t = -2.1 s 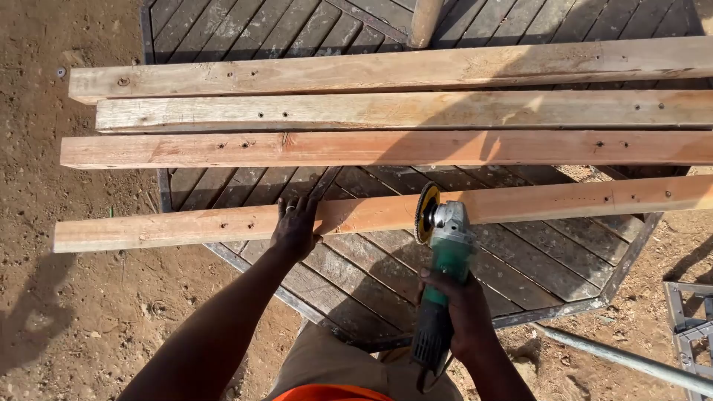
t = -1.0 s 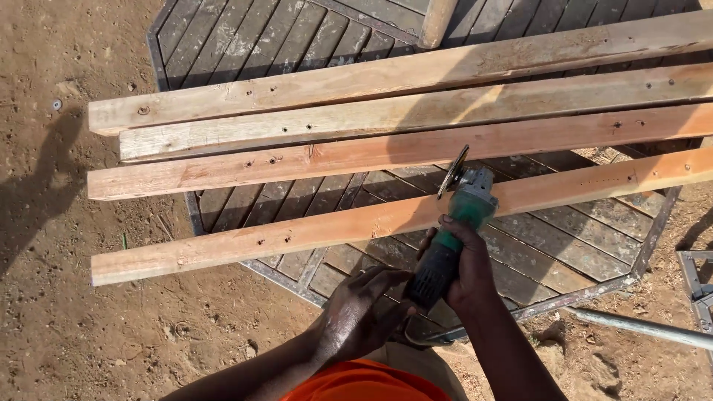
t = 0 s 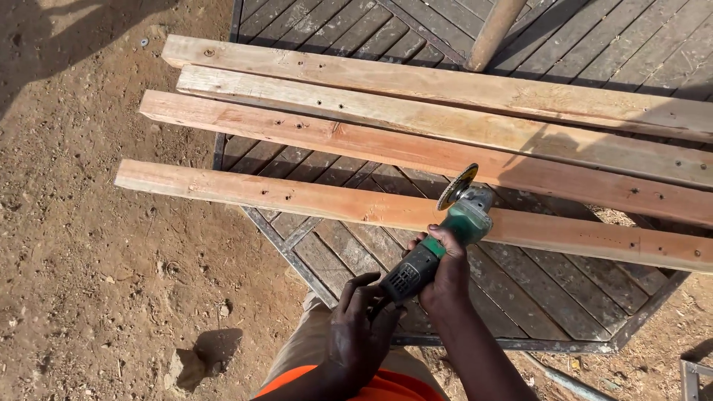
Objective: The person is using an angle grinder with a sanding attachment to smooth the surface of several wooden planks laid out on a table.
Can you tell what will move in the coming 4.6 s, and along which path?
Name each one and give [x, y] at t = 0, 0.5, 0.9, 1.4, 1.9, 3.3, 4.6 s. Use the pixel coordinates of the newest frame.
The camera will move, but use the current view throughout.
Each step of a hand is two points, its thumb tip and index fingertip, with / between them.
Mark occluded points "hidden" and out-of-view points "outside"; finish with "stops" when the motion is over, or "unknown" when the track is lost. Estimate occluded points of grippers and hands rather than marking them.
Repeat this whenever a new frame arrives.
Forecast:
green angle grinder with yellow sanding disc: [448, 234] [447, 228] [463, 255] [436, 249] [395, 241] [512, 246] [428, 258]
pinkish wooden plank: [414, 213] [414, 213] [414, 213] [384, 207] [378, 207] [393, 209] [402, 211]
left hand: [399, 305]/[386, 286] [412, 310]/[403, 297] [313, 244]/[304, 222] [274, 226]/[276, 187] [272, 228]/[275, 193] [274, 229]/[276, 193] [308, 235]/[316, 194]
right hand: [429, 230]/[433, 230] [422, 231]/[428, 233] [439, 274]/[465, 268] [417, 267]/[448, 260] [384, 250]/[408, 250] [488, 254]/[522, 258] [416, 279]/[446, 264]

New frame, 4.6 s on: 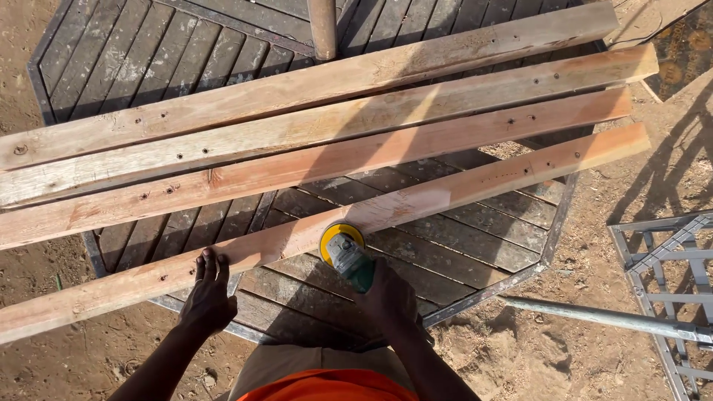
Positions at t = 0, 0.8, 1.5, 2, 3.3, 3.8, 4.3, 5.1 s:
green angle grinder with yellow sanding disc: [358, 267] [382, 245] [511, 203] [374, 234] [559, 205] [514, 206] [520, 202] [534, 184]
pinkish wooden plank: [316, 231] [316, 230] [321, 228] [320, 230] [335, 225] stops
left hand: [233, 297]/[223, 253] [230, 300]/[223, 254] [228, 302]/[224, 253] [225, 303]/[223, 253] [319, 249]/[278, 223] [327, 249]/[291, 217] [324, 251]/[293, 222] [322, 251]/[290, 227]
right hand: [354, 293]/[376, 265] [376, 271]/[401, 242] [490, 224]/[525, 217] [374, 258]/[392, 233] [541, 224]/[573, 214] [506, 232]/[527, 213] [512, 227]/[537, 207] [526, 210]/[548, 192]

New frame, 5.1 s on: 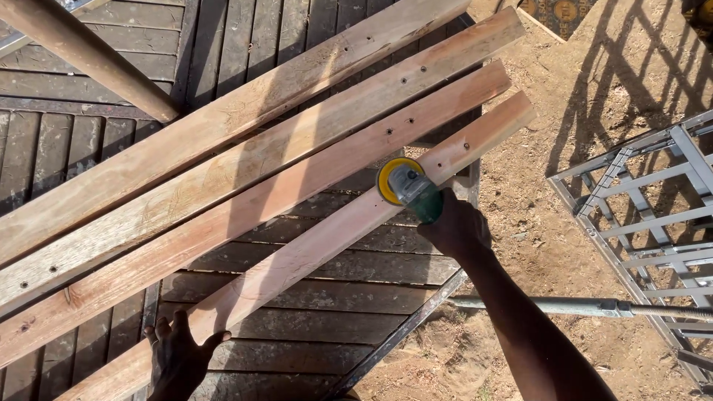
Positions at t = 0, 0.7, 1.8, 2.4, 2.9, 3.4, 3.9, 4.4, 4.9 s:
green angle grinder with yellow sanding disc: [421, 198] [509, 153] [362, 270] [403, 213] [300, 285] [215, 340] [305, 269] [202, 361] [354, 276]
pinkish wooden plank: [223, 306] [222, 309] [221, 310] [226, 308] [218, 311] [227, 308] [237, 299] [234, 302] [241, 296]
left hand: [228, 331]/[186, 314] [228, 331]/[185, 314] [227, 333]/[186, 315] [232, 331]/[186, 308] outside [115, 398]/outside [122, 400]/outside outside [121, 399]/outside
right hand: [419, 230]/[439, 202] [493, 182]/[520, 167] [369, 297]/[380, 265] [395, 245]/[422, 218] [301, 320]/[320, 292] [222, 373]/[238, 336] [292, 306]/[326, 279] [213, 393]/[227, 338] [341, 313]/[370, 285]

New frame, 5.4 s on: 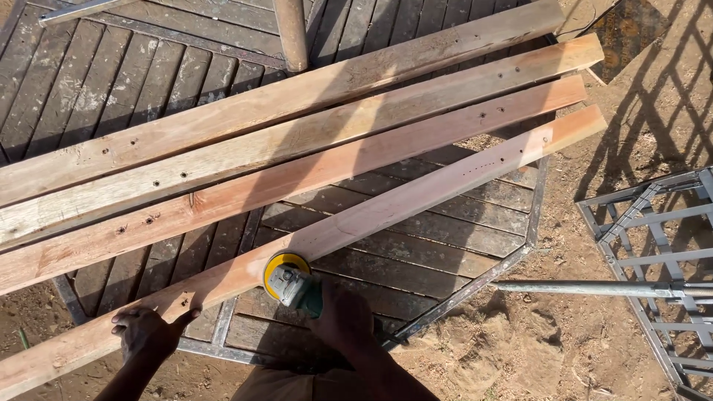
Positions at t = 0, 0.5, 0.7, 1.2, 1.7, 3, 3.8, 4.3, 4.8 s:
green angle grinder with yellow sanding disc: [303, 292] [463, 222] [391, 246] [390, 236] [355, 246] [277, 282] [113, 355] [262, 303] [100, 354]
pinkish wooden plank: [312, 242] [313, 243] [311, 241] [315, 241] [313, 245] [296, 244] [300, 250] [305, 241] [292, 253]
left hand: [200, 309]/[134, 310] [201, 309]/[131, 310] [200, 309]/[125, 310] [200, 310]/[127, 311] [201, 309]/[125, 312] [197, 314]/[134, 303] outside outside outside
right hand: [310, 319]/[325, 287] [449, 252]/[478, 234] [386, 276]/[406, 251] [387, 265]/[406, 244] [355, 271]/[378, 240] [268, 315]/[296, 286] [119, 387]/[138, 343] [242, 332]/[282, 313] [103, 377]/[121, 346]

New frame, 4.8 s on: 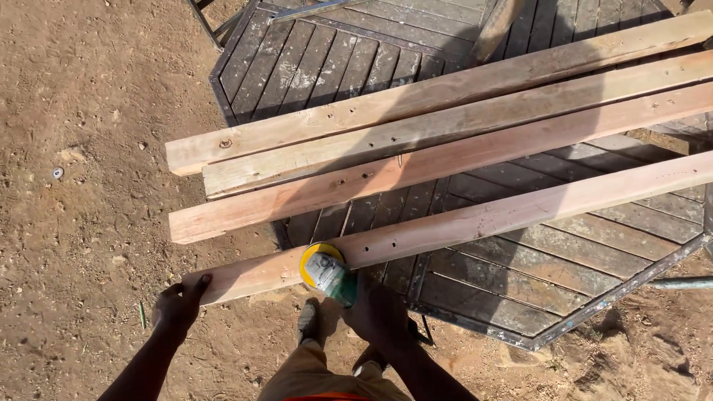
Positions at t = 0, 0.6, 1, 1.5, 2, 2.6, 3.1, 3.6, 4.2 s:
green angle grinder with yellow sanding disc: [338, 282] [386, 258] [364, 260] [437, 241] [358, 246] [353, 269] [469, 264] [359, 286] [559, 238]
right hand: [341, 303]/[354, 277] [383, 286]/[402, 267] [365, 289]/[384, 260] [427, 271]/[445, 255] [358, 273]/[381, 248] [356, 299]/[371, 279] [455, 293]/[482, 280] [369, 315]/[385, 272] [537, 260]/[569, 257]

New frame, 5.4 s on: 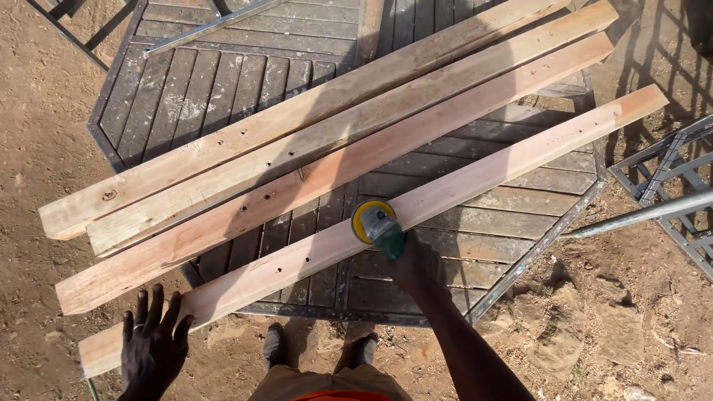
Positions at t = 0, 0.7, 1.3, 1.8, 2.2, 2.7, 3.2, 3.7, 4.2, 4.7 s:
green angle grinder with yellow sanding disc: [387, 236] [460, 206] [400, 217] [362, 247] [446, 224] [331, 285] [431, 225] [337, 254] [237, 304] [276, 284]
pinkish wooden plank: [388, 218] [385, 221] [384, 222] [385, 220] [384, 222] [385, 222] [382, 224] [367, 229] [369, 229] [350, 238]
left hand: [190, 320]/[179, 293] [256, 303]/[240, 261] [253, 300]/[239, 263] [254, 300]/[240, 263] [256, 303]/[241, 264] [253, 302]/[239, 263] [254, 301]/[241, 263] [182, 311]/[149, 290] [93, 339]/[108, 339] [92, 333]/[103, 332]
right hand: [384, 260]/[403, 245] [444, 233]/[474, 220] [392, 245]/[416, 227] [360, 273]/[384, 240] [432, 249]/[460, 239] [348, 305]/[372, 285] [423, 249]/[451, 239] [337, 259]/[356, 263] [238, 342]/[260, 312] [264, 318]/[297, 295]

